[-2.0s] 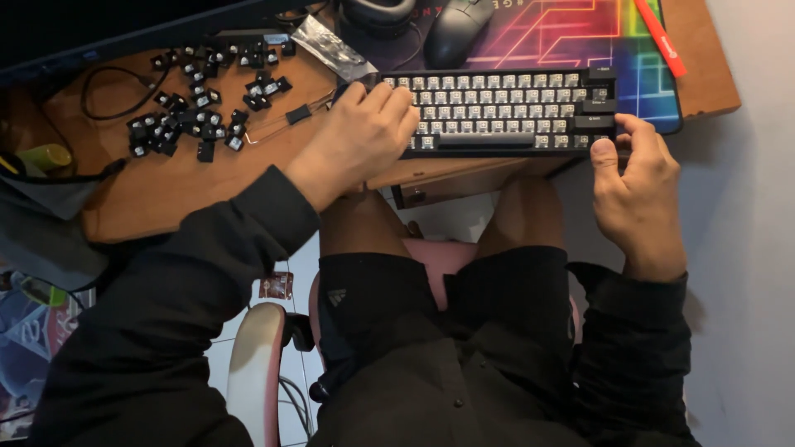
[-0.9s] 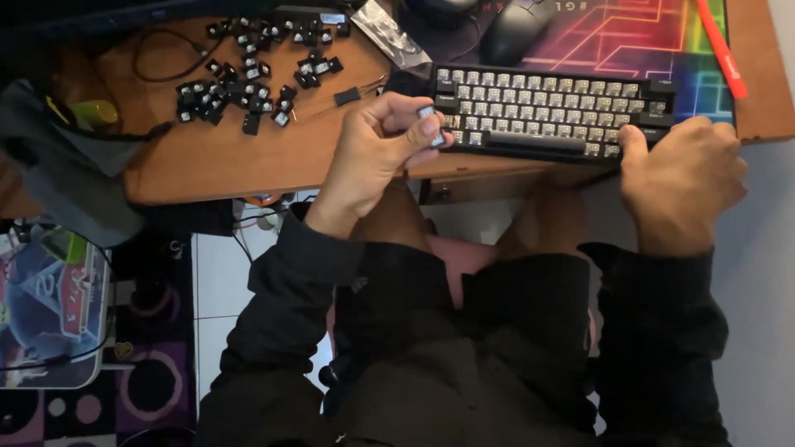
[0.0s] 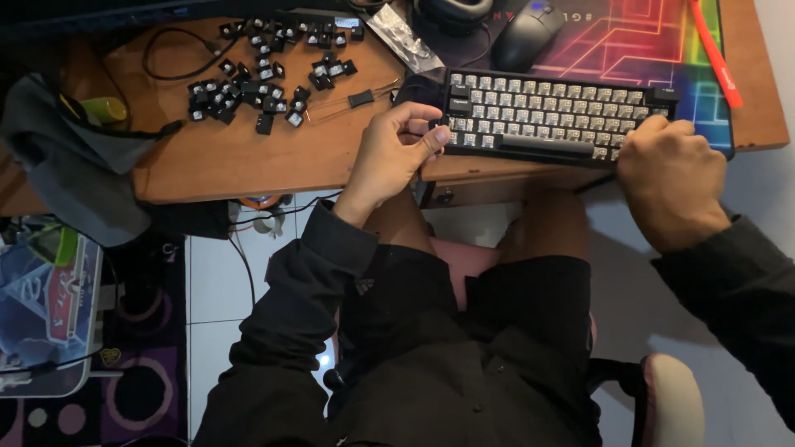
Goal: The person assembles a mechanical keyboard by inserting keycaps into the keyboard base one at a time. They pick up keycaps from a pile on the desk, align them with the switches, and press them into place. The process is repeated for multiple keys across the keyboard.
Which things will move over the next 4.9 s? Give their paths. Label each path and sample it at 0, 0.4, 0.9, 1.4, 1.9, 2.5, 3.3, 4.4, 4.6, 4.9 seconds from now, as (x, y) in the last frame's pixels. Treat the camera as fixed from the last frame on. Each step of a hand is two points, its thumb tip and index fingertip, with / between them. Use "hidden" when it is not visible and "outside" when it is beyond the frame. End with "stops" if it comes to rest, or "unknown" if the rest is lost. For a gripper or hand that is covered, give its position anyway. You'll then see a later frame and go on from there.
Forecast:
black Shift keycap: (439, 123) (436, 125) (434, 126) (479, 174) (525, 223) (514, 235) (419, 125) (408, 111) stops
black Shift keycap: hidden hidden hidden hidden (565, 248) (553, 244) (492, 138) (466, 122) stops
left hand: (448, 132)/(444, 120) (446, 132)/(442, 123) (444, 133)/(441, 123) (432, 124)/(444, 118) (524, 220)/(535, 216) (513, 214)/(509, 227) (419, 102)/(423, 109) (443, 117)/(443, 111) stops
right hand: (660, 144)/(662, 139) (659, 137)/(658, 143) (663, 127)/(657, 148) (706, 177)/(701, 170) (550, 260)/(559, 238) (545, 249)/(539, 236) (513, 131)/(498, 117) (479, 115)/(487, 118) (471, 112)/(485, 112) (478, 116)/(480, 115)

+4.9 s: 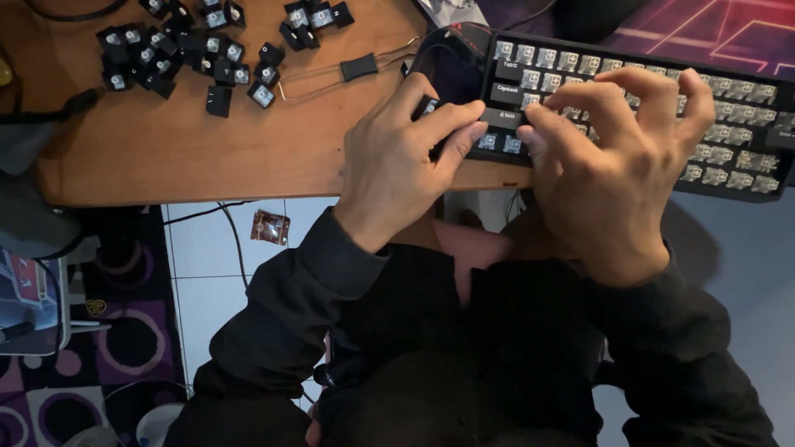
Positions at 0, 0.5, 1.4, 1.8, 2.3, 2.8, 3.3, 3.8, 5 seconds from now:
black Shift keycap: (426, 108) (417, 109) hidden hidden (501, 126) (508, 124) (501, 122) (503, 120) (492, 118)
black Shift keycap: (504, 118) (502, 114) (627, 122) outside (715, 230) (695, 218) (694, 218) (717, 224) (754, 177)
left hand: (477, 124)/(480, 103) (445, 130)/(486, 99) (435, 119)/(444, 66) (509, 153)/(557, 114) (530, 144)/(537, 114) (512, 131)/(521, 133) (484, 112)/(519, 121) (488, 143)/(520, 125) (506, 155)/(511, 118)
right hand: (525, 112)/(530, 116) (534, 98)/(531, 123) (660, 132)/(647, 115) outside (738, 245)/(733, 229) (711, 234)/(711, 219) (710, 232)/(711, 222) (745, 232)/(732, 221) (784, 179)/(780, 169)

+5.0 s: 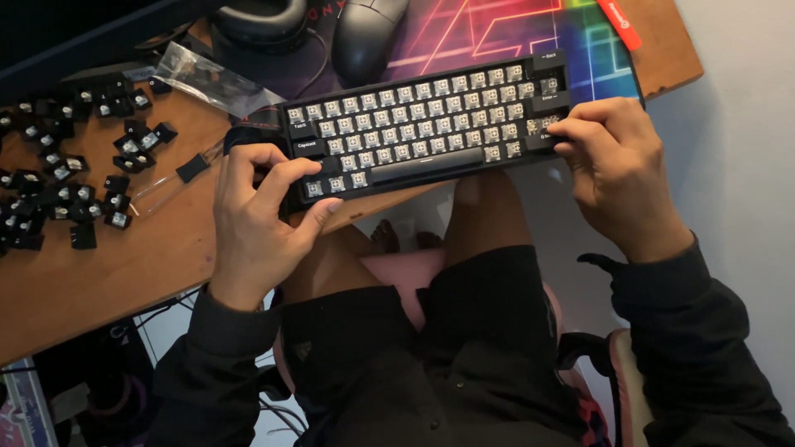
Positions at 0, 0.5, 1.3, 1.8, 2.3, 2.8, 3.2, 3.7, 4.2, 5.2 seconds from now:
black Shift keycap: (544, 139) (538, 125) (613, 27) (599, 74) (634, 57) (627, 90) (564, 107) (542, 121) (542, 124) (549, 128)
left hand: (335, 195)/(313, 167) (335, 195)/(312, 168) (343, 188)/(331, 173) (525, 78)/(520, 65) (525, 110)/(529, 112) (539, 87)/(532, 104) (517, 102)/(521, 109) (489, 142)/(529, 132) (507, 158)/(531, 134) (459, 177)/(447, 115)
right hand: (566, 132)/(556, 127) (570, 116)/(556, 112) (641, 29)/(625, 8) (620, 75)/(612, 58) (672, 59)/(647, 54) (653, 97)/(628, 80) (595, 106)/(585, 105) (584, 107)/(557, 116) (614, 122)/(557, 119) (617, 123)/(562, 100)

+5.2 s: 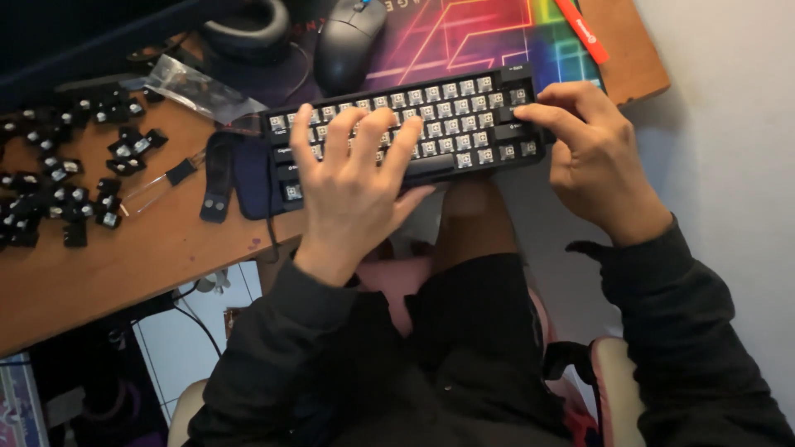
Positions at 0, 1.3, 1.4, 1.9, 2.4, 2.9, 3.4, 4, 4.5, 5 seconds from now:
small black keycap: hidden hidden hidden hidden hidden hidden hidden outside (7, 253) (142, 311)
pile of loose black keycaps: (68, 168) (68, 168) (68, 168) (68, 168) (68, 165) (55, 176) (82, 142) (100, 140) (105, 151) (105, 151)
left hand: (431, 180)/(411, 120) (92, 233)/(59, 209) (82, 232)/(52, 214) (45, 243)/(37, 219) (58, 251)/(39, 250) (32, 247)/(13, 233) (32, 266)/outside (9, 275)/outside (10, 250)/outside (14, 235)/outside
right hand: (579, 130)/(525, 107) (563, 171)/(527, 125) (559, 172)/(531, 124) (349, 211)/(306, 182) (113, 220)/(107, 192) (59, 225)/(11, 198) outside outside (9, 253)/outside (133, 316)/(132, 299)

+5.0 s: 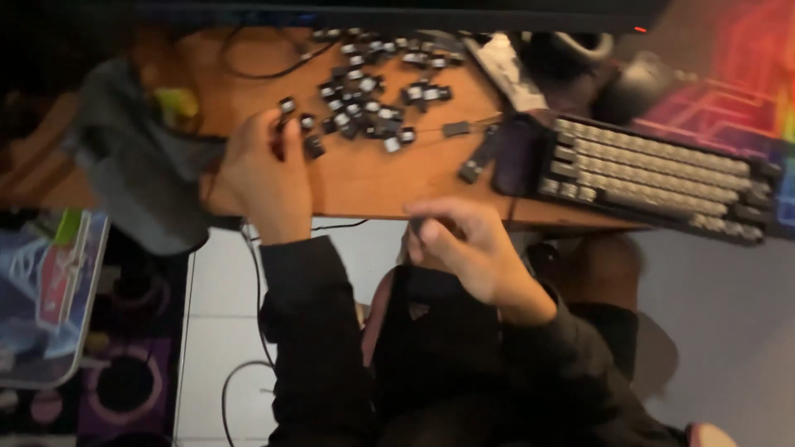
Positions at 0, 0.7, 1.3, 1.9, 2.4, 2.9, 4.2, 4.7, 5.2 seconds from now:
pile of loose black keycaps: (370, 89) (370, 89) (370, 89) (358, 86) (359, 88) (360, 94) (354, 93) (355, 94) (364, 96)
left hand: (296, 120)/(277, 111) (305, 116)/(288, 112) (303, 117)/(294, 114) (345, 134)/(312, 88) (329, 131)/(322, 127) (340, 130)/(340, 121) (327, 132)/(321, 133) (297, 141)/(290, 97) (333, 136)/(321, 91)
right hand: (416, 230)/(404, 215) (453, 229)/(465, 223) (357, 136)/(360, 114) (361, 96)/(360, 67) (355, 89)/(356, 94) (353, 94)/(354, 93) (346, 100)/(331, 95) (341, 91)/(348, 92) (341, 100)/(334, 85)

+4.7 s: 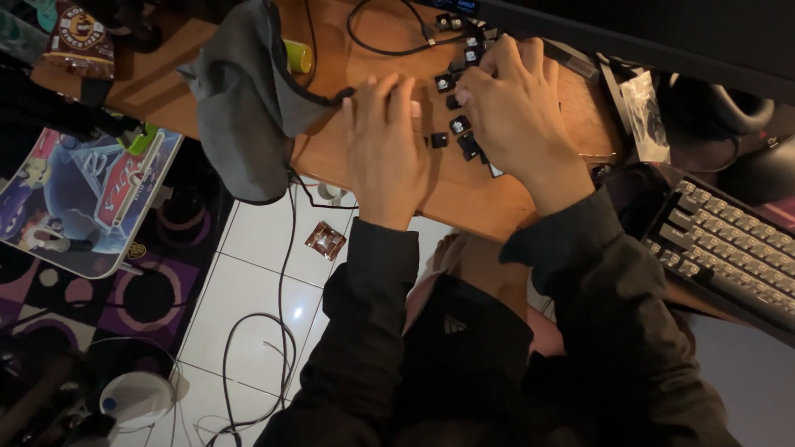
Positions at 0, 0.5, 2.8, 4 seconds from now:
pile of loose black keycaps: (465, 94) (475, 99) (520, 132) (523, 117)
left hand: (401, 129)/(411, 83) (438, 133)/(443, 85) (550, 64)/(553, 50) (539, 71)/(522, 64)
right hand: (462, 90)/(466, 92) (459, 99)/(457, 82) (580, 389)/(570, 346) (627, 436)/(611, 397)

